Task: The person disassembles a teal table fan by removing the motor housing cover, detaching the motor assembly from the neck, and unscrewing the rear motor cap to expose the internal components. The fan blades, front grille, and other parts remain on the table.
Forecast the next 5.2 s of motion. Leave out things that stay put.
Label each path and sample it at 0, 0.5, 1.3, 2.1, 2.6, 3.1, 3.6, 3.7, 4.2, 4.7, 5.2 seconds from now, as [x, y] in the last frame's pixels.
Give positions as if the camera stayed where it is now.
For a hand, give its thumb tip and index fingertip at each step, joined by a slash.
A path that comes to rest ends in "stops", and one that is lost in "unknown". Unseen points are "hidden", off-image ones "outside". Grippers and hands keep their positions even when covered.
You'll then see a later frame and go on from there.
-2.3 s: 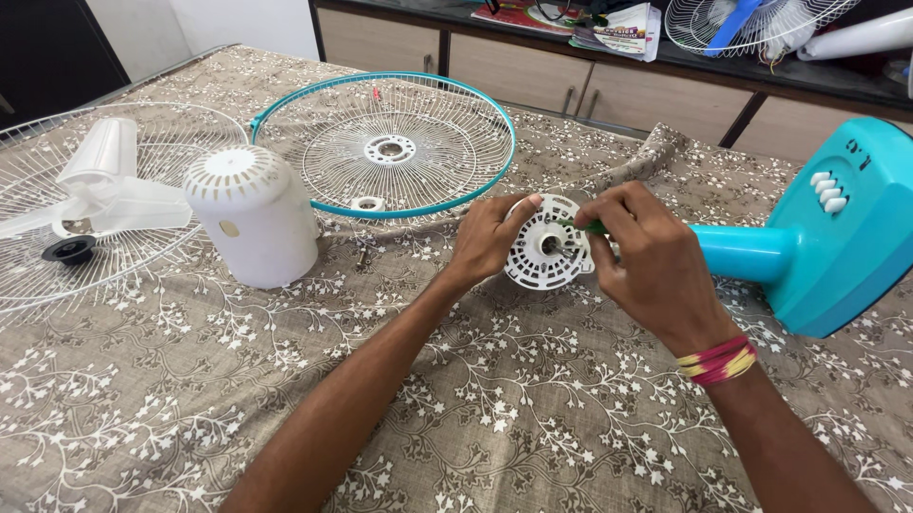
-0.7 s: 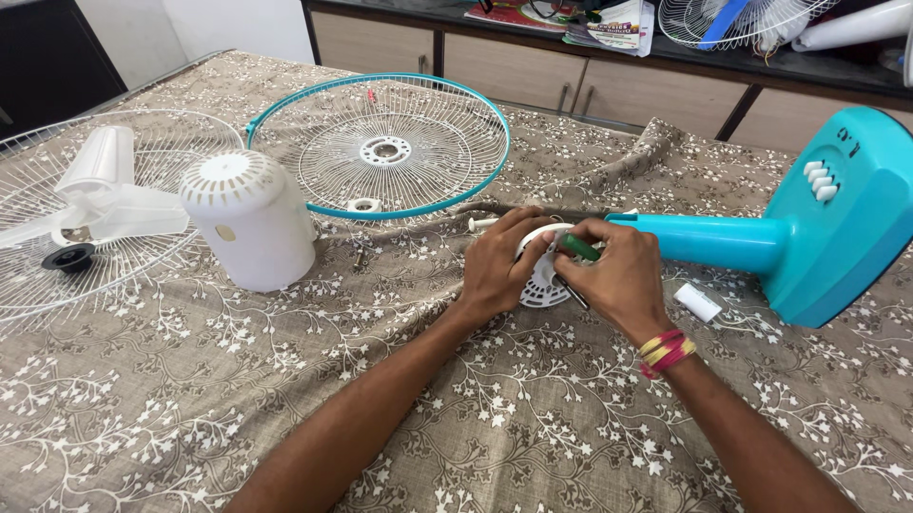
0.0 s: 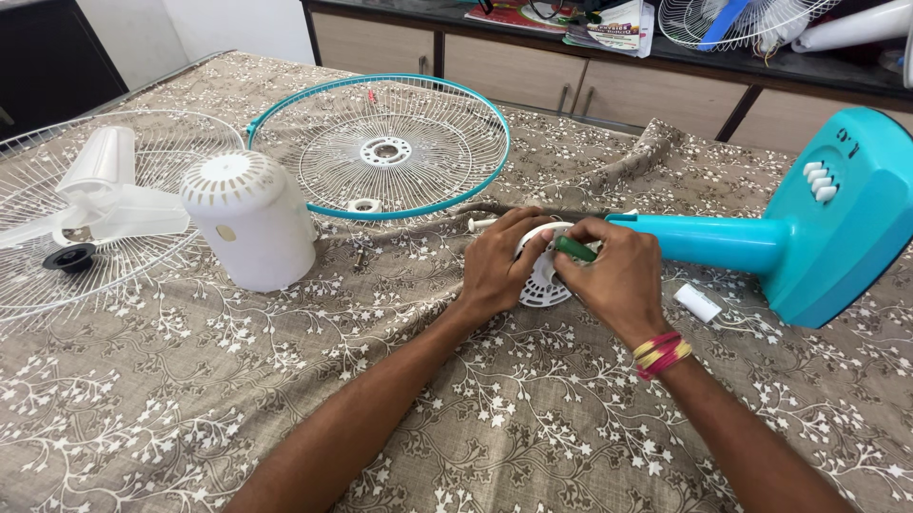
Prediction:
green-handled screwdriver: [573, 248] [573, 253] [574, 251] [574, 250] [571, 251] [575, 249] [630, 223] [632, 223] [642, 216] [618, 227] [630, 223]
left hand: [547, 233]/[548, 219] [546, 232]/[547, 219] [548, 231]/[549, 217] [547, 232]/[549, 218] [548, 232]/[550, 218] [548, 231]/[549, 216] [555, 238]/[555, 225] [554, 239]/[555, 227] [570, 237]/[569, 221] [508, 234]/[508, 234] [360, 249]/[370, 250]
right hand: [558, 253]/[569, 242] [558, 254]/[570, 249] [561, 252]/[572, 242] [561, 252]/[572, 241] [555, 250]/[566, 238] [560, 250]/[571, 240] [586, 236]/[577, 232] [587, 236]/[578, 230] [588, 226]/[586, 216] [564, 238]/[570, 226] [583, 234]/[581, 229]

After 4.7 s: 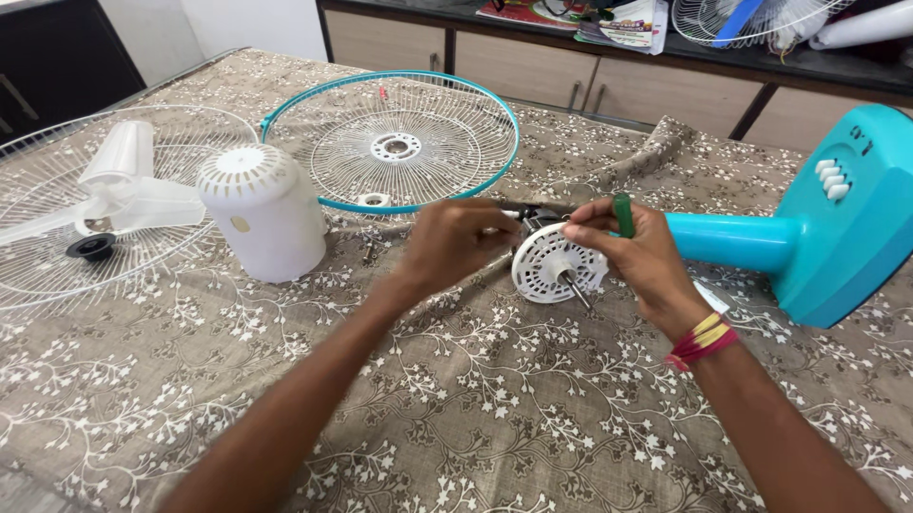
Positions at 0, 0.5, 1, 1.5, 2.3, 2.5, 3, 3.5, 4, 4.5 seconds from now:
fan motor with round white vented cap: [556, 259] [556, 261] [557, 260] [555, 259] [561, 245] [558, 234] [545, 191] [565, 222] [562, 220] [553, 222]
green-handled screwdriver: [625, 221] [637, 217] [637, 217] [636, 210] [619, 242] [622, 227] [633, 199] [591, 187] [597, 202] [588, 199]
left hand: [516, 229]/[516, 229] [370, 243]/[380, 244] [370, 241]/[383, 242] [441, 232]/[449, 213] [546, 284]/[569, 194] [543, 277]/[552, 179] [545, 235]/[519, 164] [578, 290]/[551, 198] [563, 270]/[543, 197] [565, 275]/[533, 196]
right hand: [571, 232]/[577, 221] [590, 228]/[588, 224] [589, 228]/[591, 224] [618, 196]/[600, 219] [612, 249]/[607, 233] [608, 234]/[605, 215] [609, 199]/[617, 189] [582, 188]/[600, 172] [588, 203]/[604, 187] [580, 199]/[597, 180]

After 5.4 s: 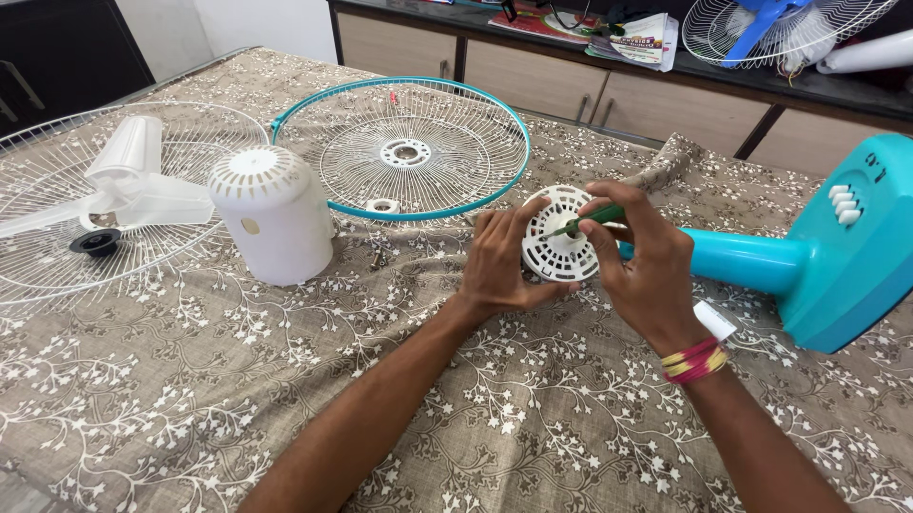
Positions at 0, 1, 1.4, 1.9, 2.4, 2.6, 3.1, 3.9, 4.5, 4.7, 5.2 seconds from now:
right hand: [579, 222]/[591, 182] [571, 216]/[568, 176] [567, 211]/[580, 156] [579, 210]/[587, 152] [569, 212]/[594, 165] [575, 213]/[591, 171] [564, 218]/[581, 176] [583, 216]/[589, 195] [594, 209]/[606, 184] [588, 215]/[591, 186] [599, 209]/[596, 171]

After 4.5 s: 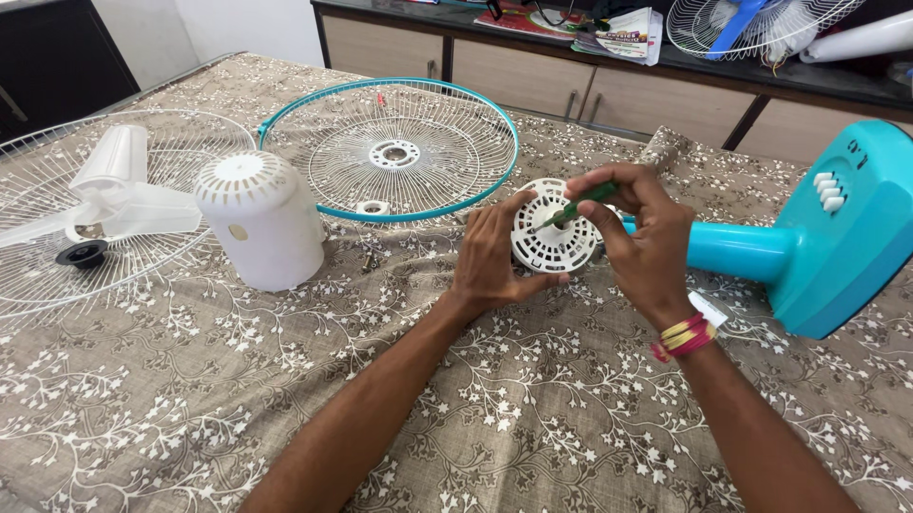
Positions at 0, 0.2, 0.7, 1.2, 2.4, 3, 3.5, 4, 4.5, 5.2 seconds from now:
right hand: [580, 203]/[590, 177] [573, 208]/[576, 180] [585, 202]/[580, 165] [575, 203]/[576, 164] [573, 203]/[573, 175] [572, 208]/[568, 169] [581, 209]/[573, 167] [574, 207]/[574, 171] [585, 204]/[579, 157] [579, 205]/[574, 169]

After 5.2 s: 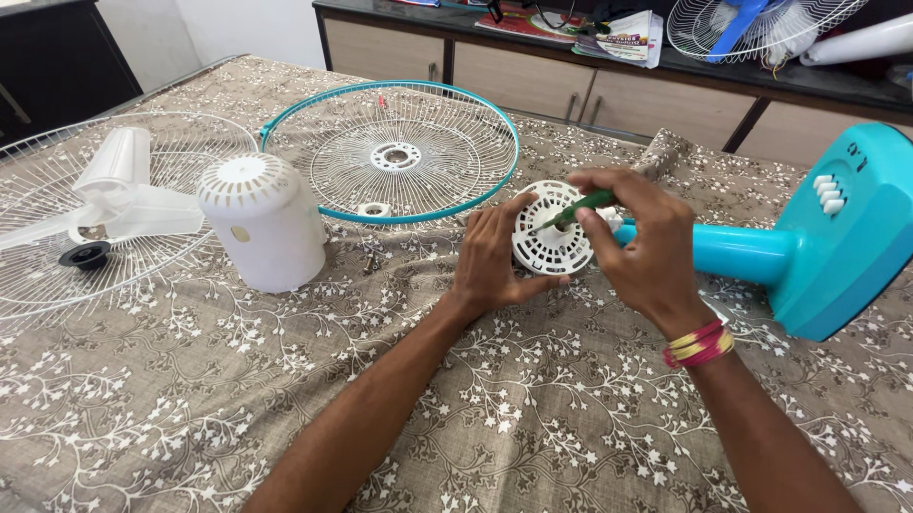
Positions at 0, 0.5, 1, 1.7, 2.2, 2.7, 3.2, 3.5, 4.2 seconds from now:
fan motor with round white vented cap: [552, 229] [552, 229] [551, 230] [551, 228] [551, 228] [552, 230] [543, 227] [544, 227] [532, 216]
left hand: [567, 285]/[531, 198] [565, 283]/[530, 197] [566, 283]/[531, 197] [566, 283]/[530, 196] [565, 284]/[530, 196] [565, 284]/[530, 197] [559, 274]/[526, 194] [558, 274]/[527, 193] [557, 269]/[504, 173]
right hand: [579, 208]/[574, 172] [587, 213]/[569, 155] [573, 217]/[566, 156] [559, 220]/[561, 180] [569, 218]/[563, 190] [573, 214]/[571, 175] [529, 241]/[540, 223] [532, 236]/[542, 229] [523, 222]/[543, 212]

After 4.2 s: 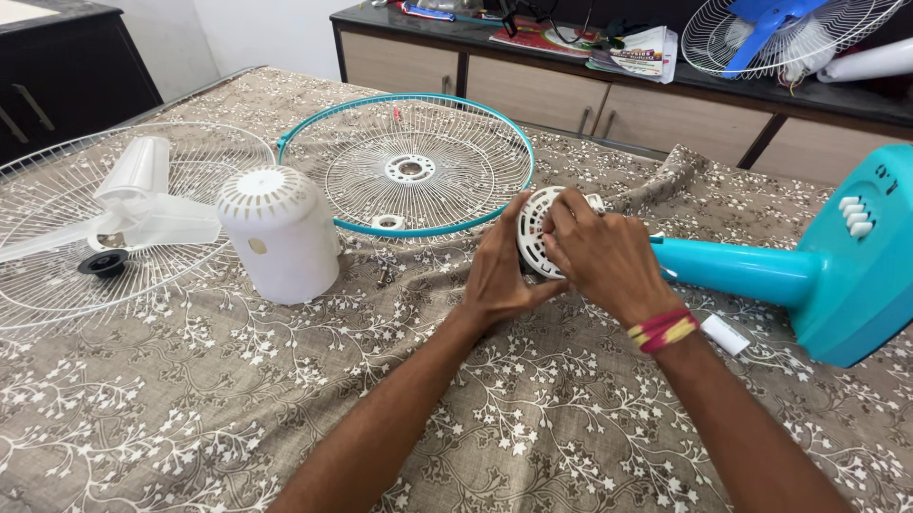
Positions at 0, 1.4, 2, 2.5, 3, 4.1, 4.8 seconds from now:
fan motor with round white vented cap: [552, 232] [551, 221] [563, 205] [554, 220] stops
green-handled screwdriver: hidden hidden [518, 214] [638, 203] [626, 192] [602, 194] [605, 195]
left hand: [577, 286]/[524, 189] [543, 253]/[512, 195] [551, 250]/[516, 228] [551, 256]/[517, 203] [561, 261]/[521, 204] stops
right hand: [544, 239]/[563, 229] [404, 273]/[401, 267] [517, 231]/[501, 217] [628, 179]/[638, 184] [631, 167]/[633, 165] [581, 193]/[593, 156] [585, 205]/[585, 151]

